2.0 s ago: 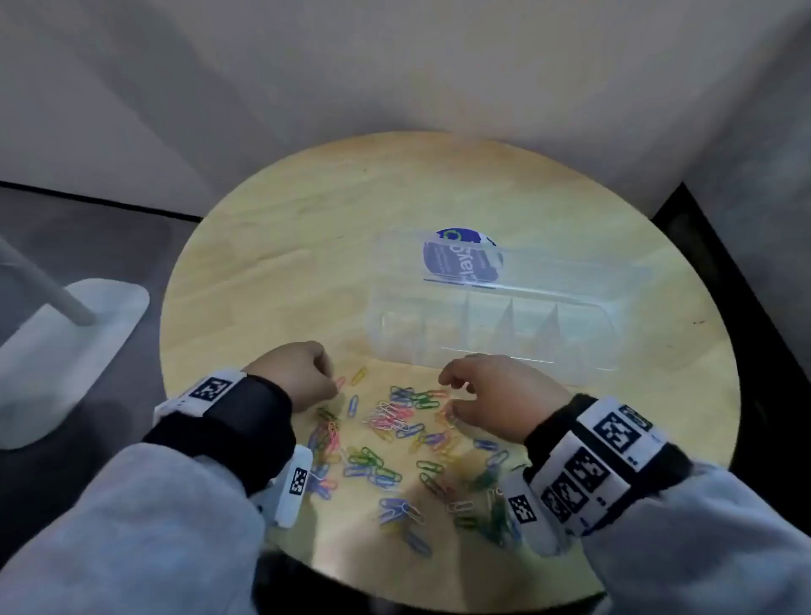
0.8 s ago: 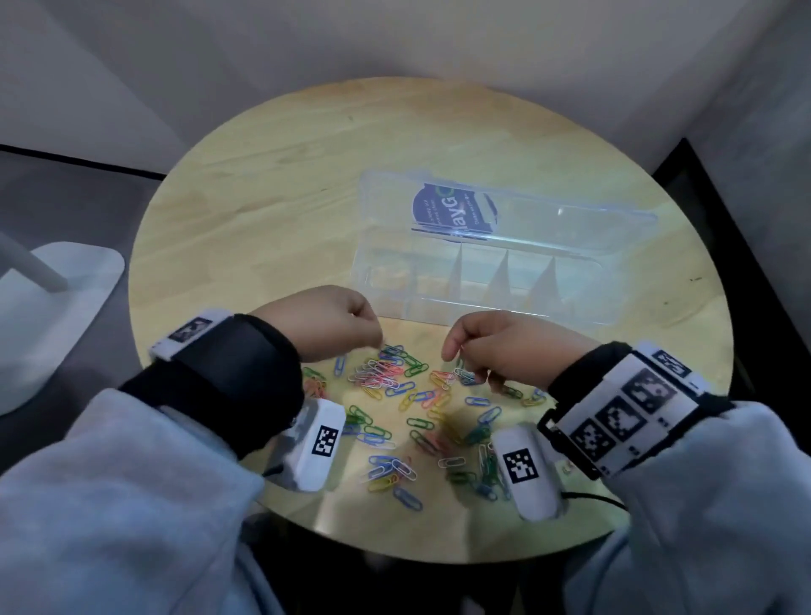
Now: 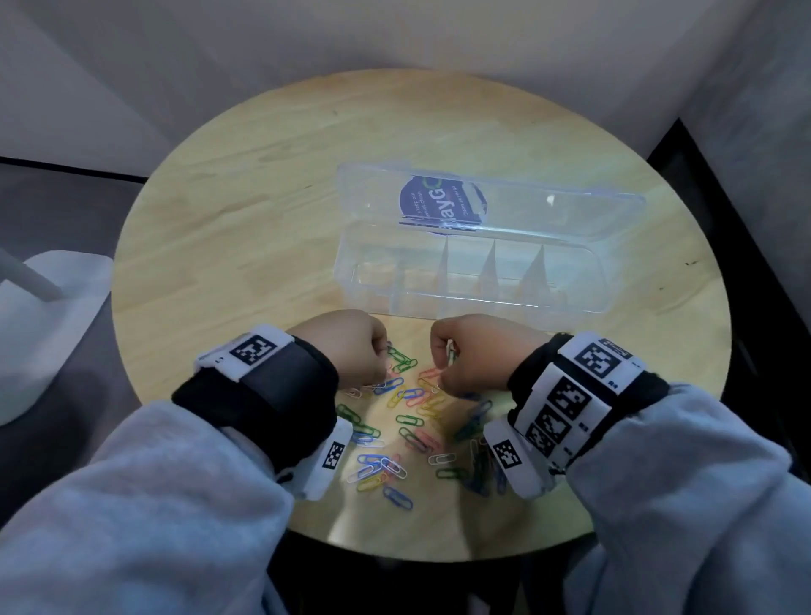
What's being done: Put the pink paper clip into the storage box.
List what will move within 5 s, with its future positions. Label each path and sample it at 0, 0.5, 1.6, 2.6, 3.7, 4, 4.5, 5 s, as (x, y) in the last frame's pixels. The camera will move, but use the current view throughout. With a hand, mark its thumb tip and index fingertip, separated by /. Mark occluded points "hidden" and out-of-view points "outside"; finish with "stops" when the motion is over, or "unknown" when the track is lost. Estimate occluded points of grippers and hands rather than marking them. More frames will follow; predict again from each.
bunch of pink paper clips: hidden (346, 329) hidden hidden (259, 360) (261, 362) (264, 365) (267, 367)
left hand: (383, 367)/(382, 367) (362, 323)/(346, 312) (345, 382)/(359, 379) (338, 389)/(328, 375) (272, 341)/(290, 336) (273, 375)/(270, 379) (312, 404)/(296, 402) (310, 361)/(298, 351)
right hand: (454, 379)/(441, 368) (433, 365)/(442, 366) (412, 394)/(400, 374) (423, 397)/(415, 398) (442, 359)/(430, 371) (388, 389)/(387, 384) (395, 379)/(385, 377) (391, 396)/(391, 396)

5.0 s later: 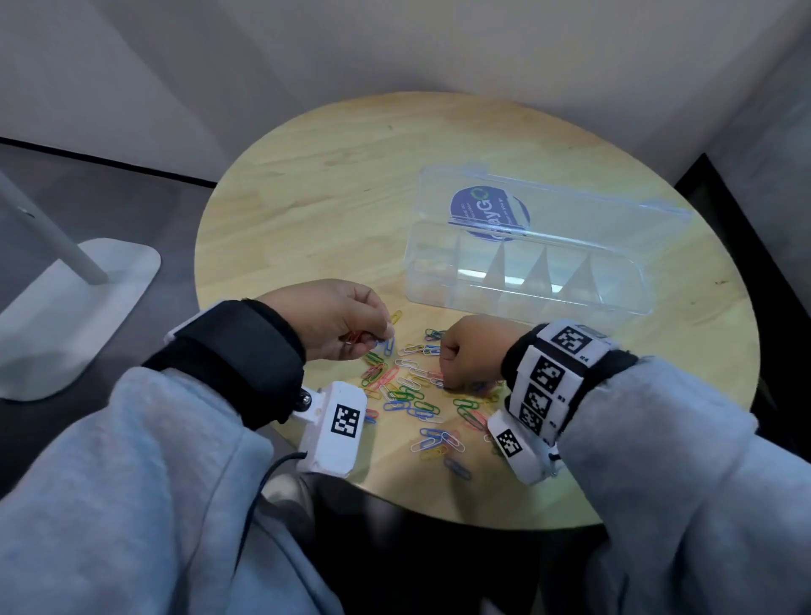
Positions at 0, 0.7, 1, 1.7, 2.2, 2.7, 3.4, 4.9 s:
bunch of pink paper clips: (351, 337) hidden hidden (366, 301) hidden hidden (350, 319) hidden
left hand: (386, 336)/(383, 324) (397, 373)/(400, 361) (395, 380)/(398, 373) (364, 301)/(392, 293) (375, 367)/(383, 355) (380, 380)/(378, 369) (369, 310)/(371, 302) (336, 379)/(324, 371)
right hand: (451, 377)/(453, 375) (474, 353)/(482, 359) (470, 347)/(492, 341) (481, 330)/(476, 335) (444, 352)/(450, 354) (435, 345)/(439, 345) (444, 344)/(443, 343) (381, 379)/(381, 371)

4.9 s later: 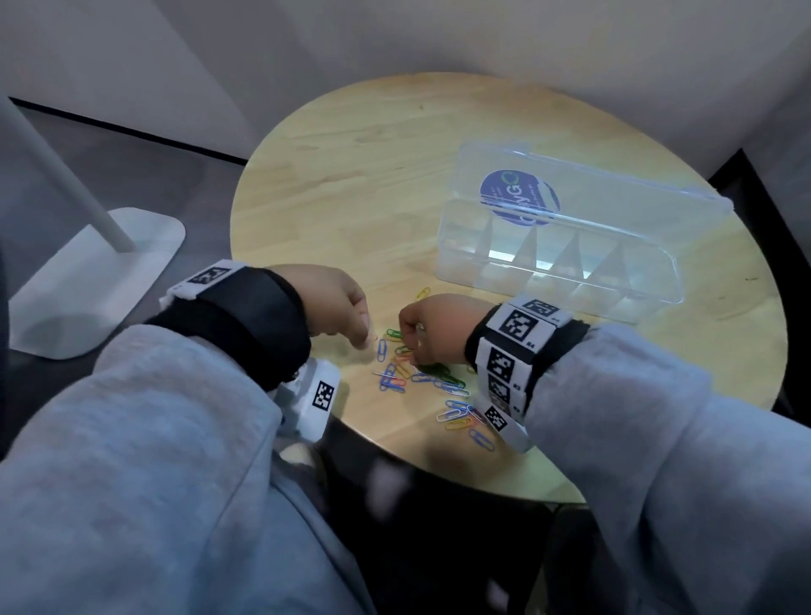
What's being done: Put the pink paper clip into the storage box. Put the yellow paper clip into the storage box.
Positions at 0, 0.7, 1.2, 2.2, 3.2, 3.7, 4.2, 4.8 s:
bunch of pink paper clips: hidden (344, 309) (368, 302) (416, 288) (459, 220) (454, 245) stops
left hand: (369, 347)/(359, 337) (361, 306)/(377, 318) (402, 379)/(403, 375) (436, 277)/(437, 273) (457, 210)/(480, 172) (424, 227)/(453, 208) (414, 289)/(423, 284) (422, 310)/(418, 309)
right hand: (410, 351)/(410, 343) (421, 357)/(420, 351) (472, 340)/(491, 335) (491, 322)/(496, 310) (507, 217)/(484, 203) (503, 289)/(502, 294) (445, 317)/(435, 309) (452, 339)/(456, 337)

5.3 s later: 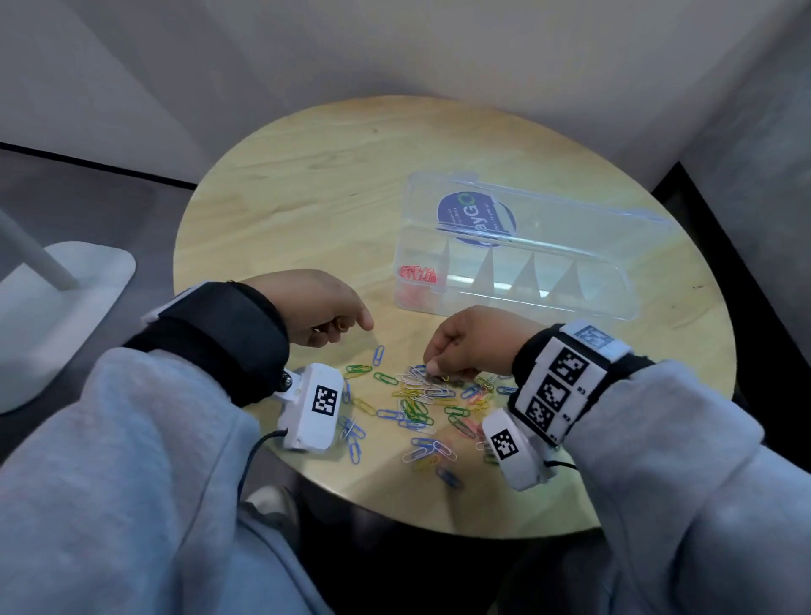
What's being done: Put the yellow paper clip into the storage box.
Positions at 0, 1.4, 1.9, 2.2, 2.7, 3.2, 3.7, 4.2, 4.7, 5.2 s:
bunch of yellow paper clips: hidden hidden hidden hidden hidden hidden hidden (504, 380) (539, 377) hidden
left hand: (350, 318)/(367, 330) (352, 378)/(354, 370) (368, 362)/(361, 340) (353, 353)/(388, 364) (370, 368)/(383, 370) (364, 410)/(374, 392) (368, 414)/(371, 404) (395, 347)/(393, 334) (424, 360)/(424, 374) (416, 413)/(405, 398)
right hand: (426, 371)/(427, 366) (404, 386)/(402, 377) (412, 393)/(413, 389) (439, 376)/(445, 366) (466, 360)/(466, 359) (460, 403)/(451, 398) (459, 402)/(453, 403) (512, 392)/(521, 389) (527, 361)/(525, 366) (497, 414)/(499, 406)

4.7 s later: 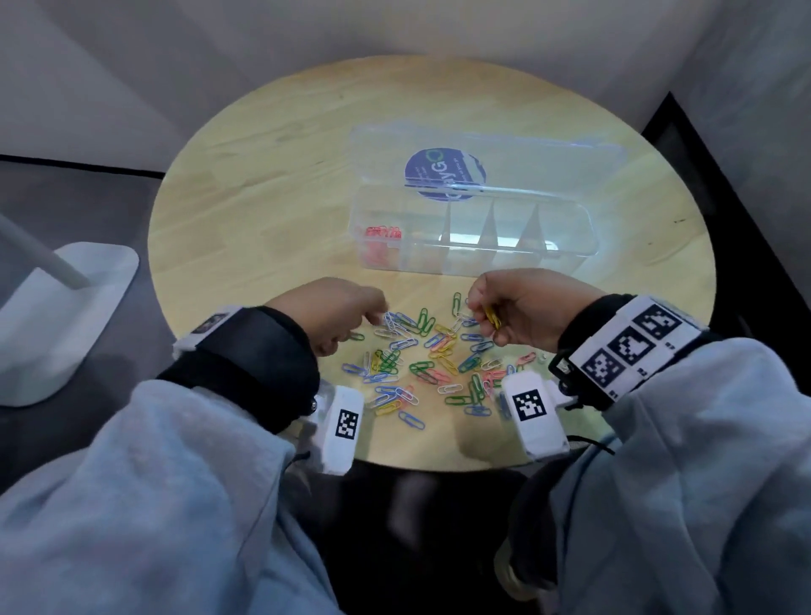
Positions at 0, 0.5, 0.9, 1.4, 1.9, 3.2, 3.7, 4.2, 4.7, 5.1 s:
bunch of yellow paper clips: hidden hidden hidden hidden (366, 327) hidden hidden hidden hidden (355, 290)
bunch of yellow paper clips: (492, 317) hidden hidden hidden hidden hidden (451, 348) (470, 319) (457, 313) (477, 323)
left hand: (379, 310)/(378, 323) (380, 362)/(366, 348) (389, 355)/(376, 353) (384, 352)/(380, 352) (385, 329)/(403, 316) (392, 403)/(383, 383) (382, 376)/(384, 364) (393, 388)/(390, 377) (393, 324)/(382, 324) (369, 280)/(359, 271)
right hand: (481, 303)/(476, 307) (457, 356)/(459, 350) (457, 360)/(454, 358) (451, 368)/(454, 369) (458, 333)/(459, 323) (440, 354)/(448, 342) (457, 350)/(458, 349) (452, 321)/(458, 320) (451, 313)/(443, 309) (436, 312)/(451, 320)

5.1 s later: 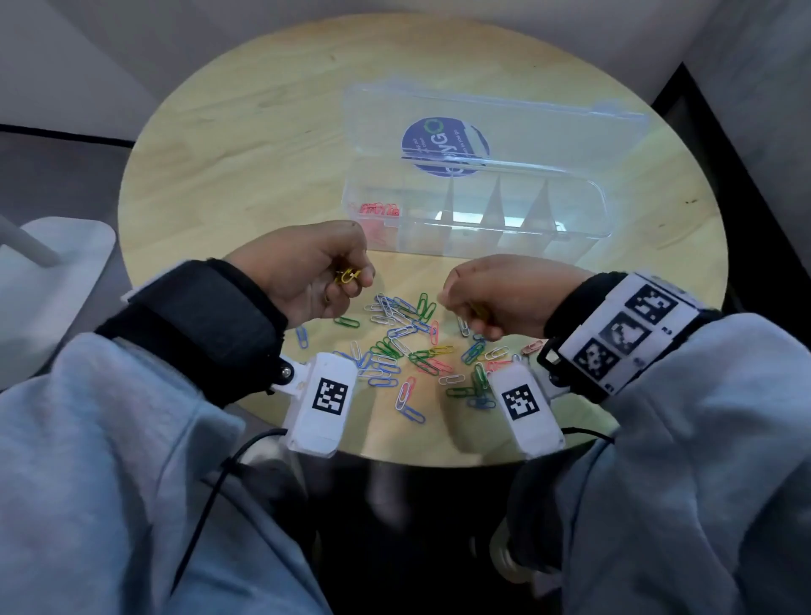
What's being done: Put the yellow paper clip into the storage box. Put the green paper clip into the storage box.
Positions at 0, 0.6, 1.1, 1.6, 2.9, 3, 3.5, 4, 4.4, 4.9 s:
bunch of yellow paper clips: (348, 274) (348, 266) (396, 199) (417, 213) stops
bunch of yellow paper clips: (479, 309) (474, 257) (470, 210) (428, 214) stops
green paper clip: hidden hidden hidden hidden hidden hidden (355, 289) (348, 293) (343, 297) (335, 302)
green paper clip: (347, 322) (347, 322) (347, 322) (347, 322) (347, 322) (347, 322) (347, 322) (347, 322) (347, 312) (346, 298)
green paper clip: (428, 312) (428, 312) (428, 312) (428, 312) (428, 312) (428, 312) (439, 314) (472, 318) hidden hidden
left hand: (365, 263)/(353, 253) (369, 257)/(379, 244) (378, 214)/(401, 165) (411, 175)/(422, 126) (332, 311)/(322, 304) (329, 316)/(321, 312) (342, 295)/(360, 281) (365, 294)/(362, 296) (351, 326)/(355, 320) (357, 298)/(353, 288)
right hand: (438, 299)/(454, 308) (452, 353)/(448, 351) (452, 208)/(444, 197) (464, 188)/(444, 174) (443, 308)/(428, 306) (442, 309)/(435, 309) (450, 318)/(453, 313) (460, 310)/(456, 308) (422, 356)/(421, 341) (440, 359)/(433, 359)

